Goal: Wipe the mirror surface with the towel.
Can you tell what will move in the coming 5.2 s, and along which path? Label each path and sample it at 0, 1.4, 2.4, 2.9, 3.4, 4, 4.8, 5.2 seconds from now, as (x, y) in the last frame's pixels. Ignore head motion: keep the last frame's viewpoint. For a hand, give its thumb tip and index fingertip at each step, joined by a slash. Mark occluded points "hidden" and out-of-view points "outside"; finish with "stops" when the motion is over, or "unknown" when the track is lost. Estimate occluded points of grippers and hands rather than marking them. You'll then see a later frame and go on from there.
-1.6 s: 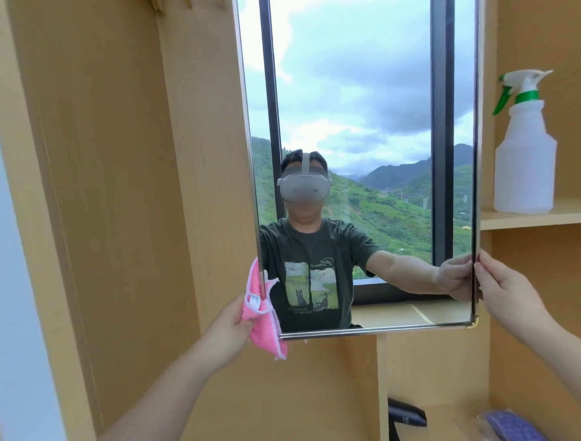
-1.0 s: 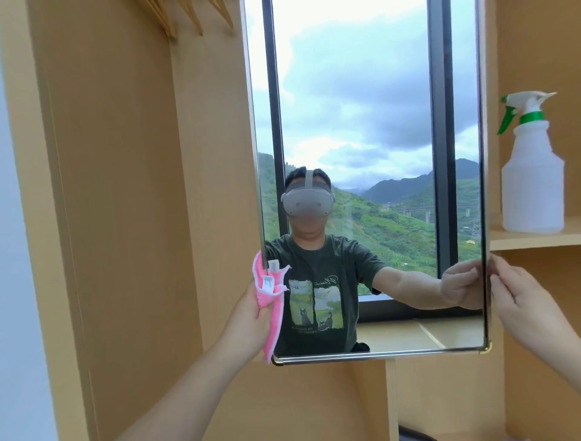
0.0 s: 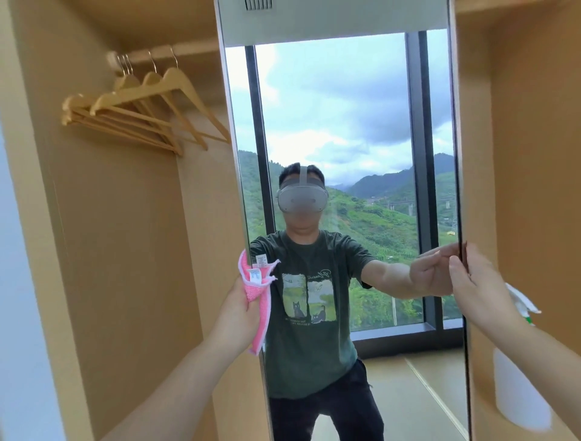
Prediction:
pink towel: (259, 291) hidden outside (382, 88) (372, 143) (348, 148) (342, 160) (334, 147)
right hand: (454, 255)/(447, 251) (455, 60)/(459, 41) (450, 4)/outside (368, 42)/(349, 38) (387, 72)/(368, 75) (397, 103)/(381, 96) (387, 131)/(381, 118) (386, 99)/(391, 126)

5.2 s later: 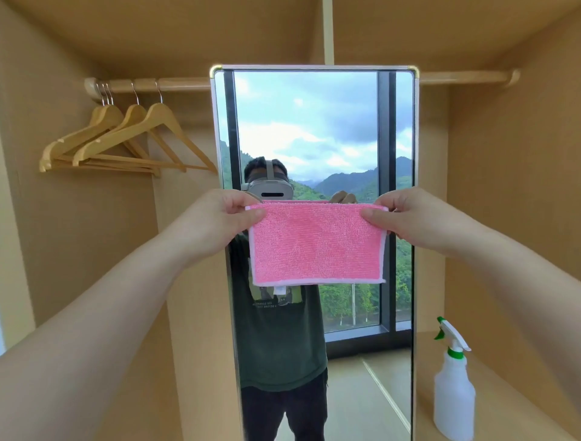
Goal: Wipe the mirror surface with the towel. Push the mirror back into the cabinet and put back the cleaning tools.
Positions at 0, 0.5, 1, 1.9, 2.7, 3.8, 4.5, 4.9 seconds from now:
pink towel: (317, 243) (256, 267) (211, 351) (176, 382) (182, 374) (194, 372) (248, 422) outside
metal-framed mirror: (320, 277) (320, 277) (320, 277) (332, 290) (283, 303) (294, 284) (311, 302) (311, 302)
left hand: (266, 209)/(271, 214) (210, 220)/(220, 226) (221, 265)/(225, 257) (200, 323)/(207, 321) (211, 317)/(211, 319) (225, 315)/(223, 318) (296, 364)/(290, 365) (415, 391)/(409, 390)
right hand: (361, 207)/(364, 228) (301, 250)/(299, 253) (432, 247)/(442, 240) (423, 272)/(413, 285) (349, 287)/(341, 309) (316, 261)/(320, 261) (402, 343)/(407, 343) (458, 359)/(470, 349)

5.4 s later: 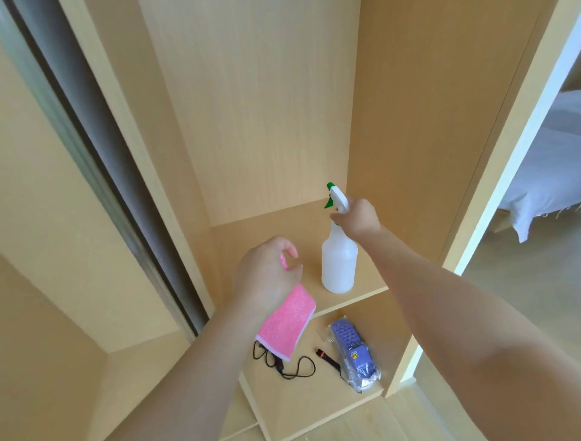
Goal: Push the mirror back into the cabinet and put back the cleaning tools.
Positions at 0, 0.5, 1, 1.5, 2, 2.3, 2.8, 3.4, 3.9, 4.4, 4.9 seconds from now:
pink towel: (288, 318) (278, 391) outside outside outside outside outside outside outside outside outside
white spray bottle with green trigger: (339, 250) (298, 308) (139, 433) outside outside outside outside (234, 439) stops
left hand: (303, 261)/(297, 254) (312, 308)/(290, 295) outside outside outside outside outside outside outside outside outside
right hand: (336, 217)/(344, 217) (262, 275)/(263, 258) outside outside outside outside outside (226, 427)/(231, 426) outside outside outside

